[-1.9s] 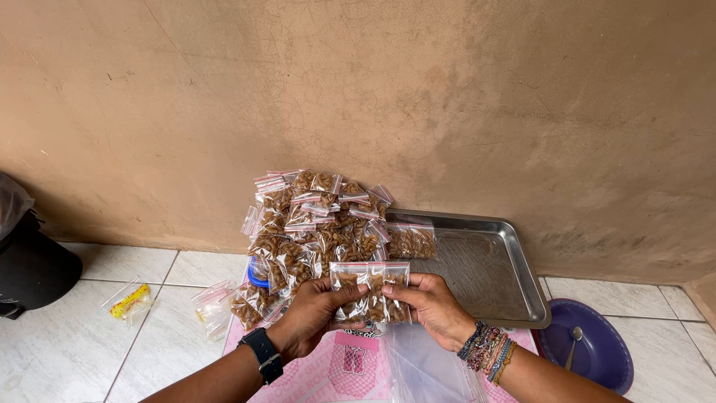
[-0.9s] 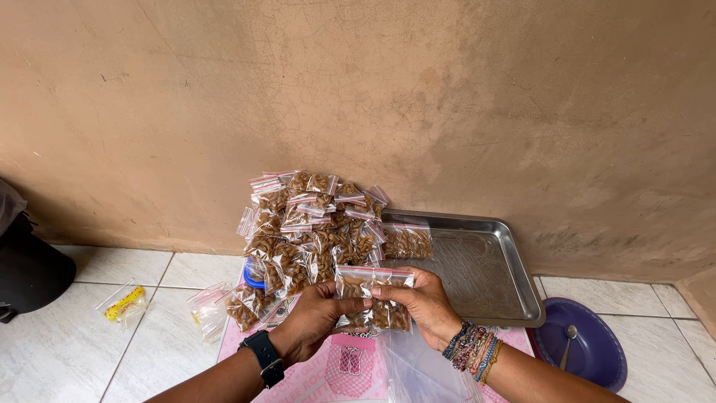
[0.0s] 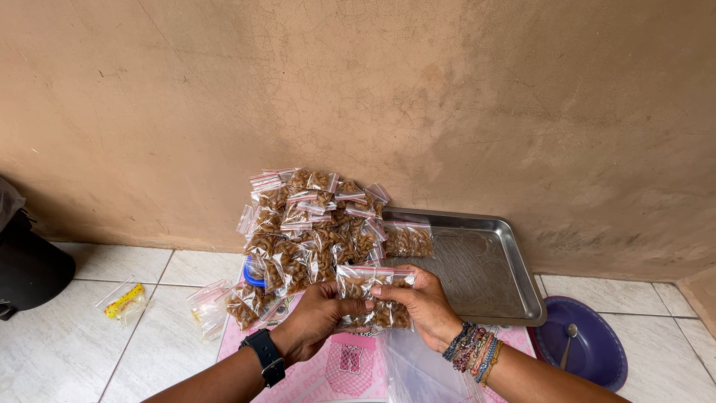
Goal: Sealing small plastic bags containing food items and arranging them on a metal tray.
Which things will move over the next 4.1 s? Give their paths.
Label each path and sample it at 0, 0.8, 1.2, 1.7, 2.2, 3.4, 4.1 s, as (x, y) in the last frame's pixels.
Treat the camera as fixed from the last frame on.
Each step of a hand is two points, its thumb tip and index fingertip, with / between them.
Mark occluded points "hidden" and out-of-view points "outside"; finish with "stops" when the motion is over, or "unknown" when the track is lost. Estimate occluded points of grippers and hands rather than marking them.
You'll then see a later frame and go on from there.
filled zip bag of brown snacks: (374, 297) (368, 289) (366, 288) (366, 288) (368, 291) (372, 287) (388, 290)
left hand: (366, 308)/(366, 299) (359, 296)/(361, 293) (355, 297)/(359, 290) (361, 311)/(361, 293) (361, 305)/(362, 294) (349, 289)/(354, 293) (366, 303)/(368, 304)
right hand: (379, 294)/(382, 276) (391, 286)/(383, 284) (388, 301)/(385, 285) (379, 310)/(374, 282) (388, 308)/(380, 283) (397, 287)/(389, 285) (414, 289)/(406, 291)

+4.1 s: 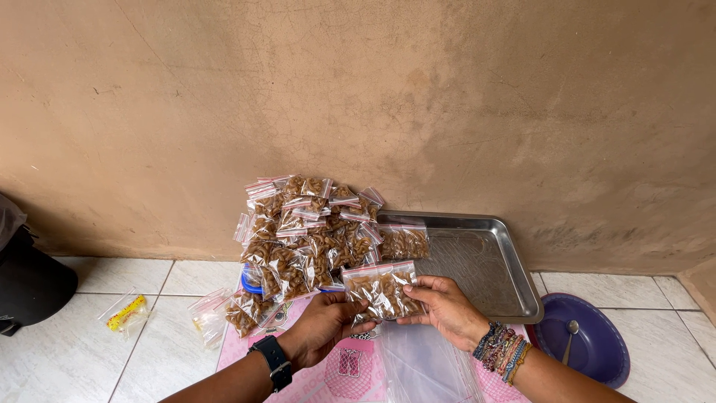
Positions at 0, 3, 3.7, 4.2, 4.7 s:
filled zip bag of brown snacks: (381, 291) (453, 242) (451, 241) (453, 240) (456, 244)
left hand: (360, 305)/(363, 306) (356, 375)/(358, 366) (359, 379)/(362, 369) (363, 376)/(357, 369) (352, 367)/(355, 369)
right hand: (407, 290)/(400, 292) (445, 258)/(454, 229) (439, 258)/(446, 231) (436, 258)/(447, 232) (420, 266)/(414, 252)

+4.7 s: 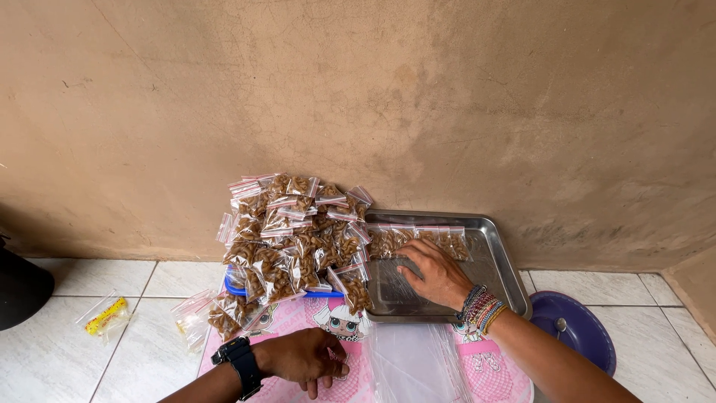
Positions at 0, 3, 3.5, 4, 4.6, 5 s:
stack of empty clear zip bags: (414, 364) (362, 378) (338, 390) (327, 374) (345, 390) (345, 390)
right hand: (404, 269)/(399, 254) (394, 400)/(391, 346) outside/(358, 356) (361, 386)/(351, 354) (376, 368)/(378, 371) (383, 317)/(377, 305)

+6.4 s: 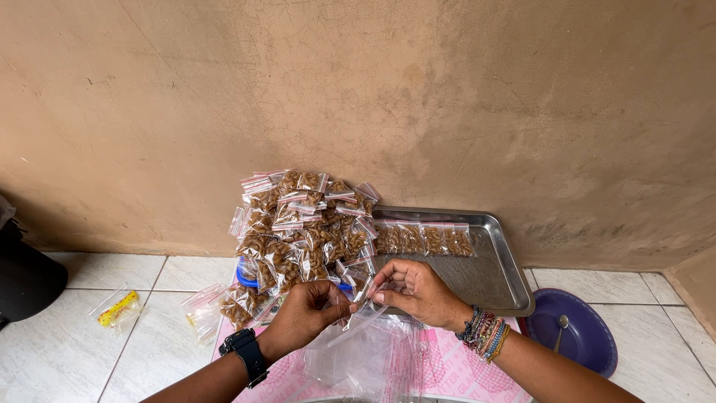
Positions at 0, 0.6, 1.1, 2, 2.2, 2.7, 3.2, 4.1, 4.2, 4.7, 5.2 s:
single clear zip bag: (358, 308) (357, 302) (339, 273) (341, 272) (341, 270) (339, 273) (331, 274) (319, 273) (319, 273) (325, 273) (339, 274)
small packet of brown snacks: (359, 280) (359, 280) (359, 280) (363, 283) (363, 281) (368, 276) (380, 274) (390, 270) (389, 273) (388, 276) (383, 275)
left hand: (353, 311)/(343, 317) (348, 314)/(349, 299) (323, 282)/(336, 269) (324, 284)/(328, 284) (320, 281)/(327, 278) (329, 287)/(319, 292) (328, 286)/(326, 290) (320, 282)/(325, 279) (321, 283)/(326, 280) (325, 284)/(326, 287) (328, 285)/(332, 284)
right hand: (379, 300)/(376, 289) (371, 302)/(369, 301) (380, 269)/(368, 269) (372, 292)/(381, 272) (372, 291)/(382, 269) (373, 294)/(381, 264) (389, 281)/(378, 263) (395, 277)/(386, 258) (397, 275)/(388, 262) (396, 277)/(388, 266) (390, 275)/(388, 268)

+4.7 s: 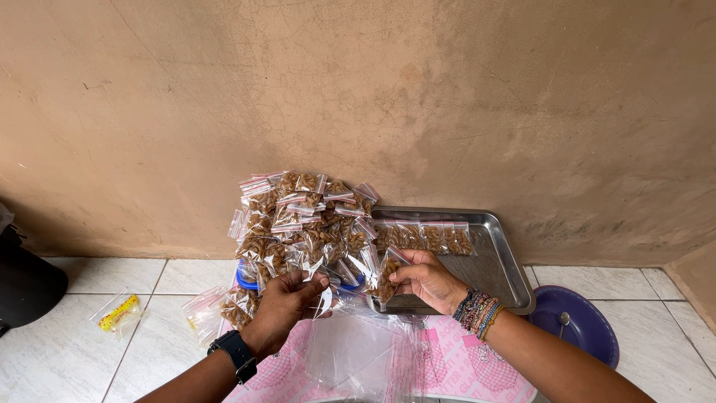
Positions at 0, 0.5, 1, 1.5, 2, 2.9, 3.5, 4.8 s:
single clear zip bag: (324, 273) (338, 274) (338, 277) (340, 278) stops
small packet of brown snacks: (387, 275) (382, 275) (380, 275) (375, 280) (357, 292) (349, 294) (351, 300) (346, 294)
left hand: (324, 284)/(325, 287) (327, 285)/(331, 283) (324, 288)/(329, 284) (329, 291)/(333, 290) (339, 299)/(340, 287) (337, 298)/(338, 283) (343, 303)/(341, 284) (344, 302)/(342, 304)
right hand: (395, 276)/(387, 266) (389, 274)/(387, 267) (390, 274)/(383, 261) (389, 284)/(384, 269) (385, 283)/(374, 275) (374, 292)/(363, 276) (370, 287)/(363, 293) (371, 282)/(364, 292)

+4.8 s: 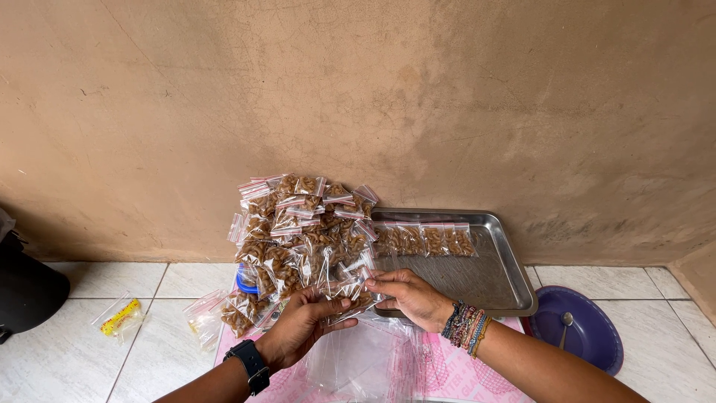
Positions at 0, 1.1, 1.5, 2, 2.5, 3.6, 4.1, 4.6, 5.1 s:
single clear zip bag: (345, 282) (344, 280) (347, 274) (351, 274) (348, 271) (334, 265) (335, 263) (315, 252) (329, 260)
small packet of brown snacks: (346, 297) (345, 295) (343, 298) (346, 297) (345, 295) (336, 290) (337, 288) (320, 273) (331, 283)
small packet of brown snacks: hidden hidden hidden hidden hidden hidden hidden (363, 277) (374, 263)
left hand: (344, 304)/(342, 306) (345, 310)/(351, 299) (346, 306)/(353, 300) (343, 298)/(345, 296) (344, 299)/(350, 285) (331, 294)/(331, 277) (330, 293)/(318, 293) (312, 276)/(314, 265) (321, 284)/(324, 266)
right hand: (371, 284)/(364, 294) (365, 300)/(355, 308) (369, 294)/(366, 289) (369, 291)/(377, 296) (370, 287)/(372, 282) (375, 280)/(373, 271) (373, 273)/(379, 261) (362, 299)/(350, 285) (378, 267)/(381, 251)

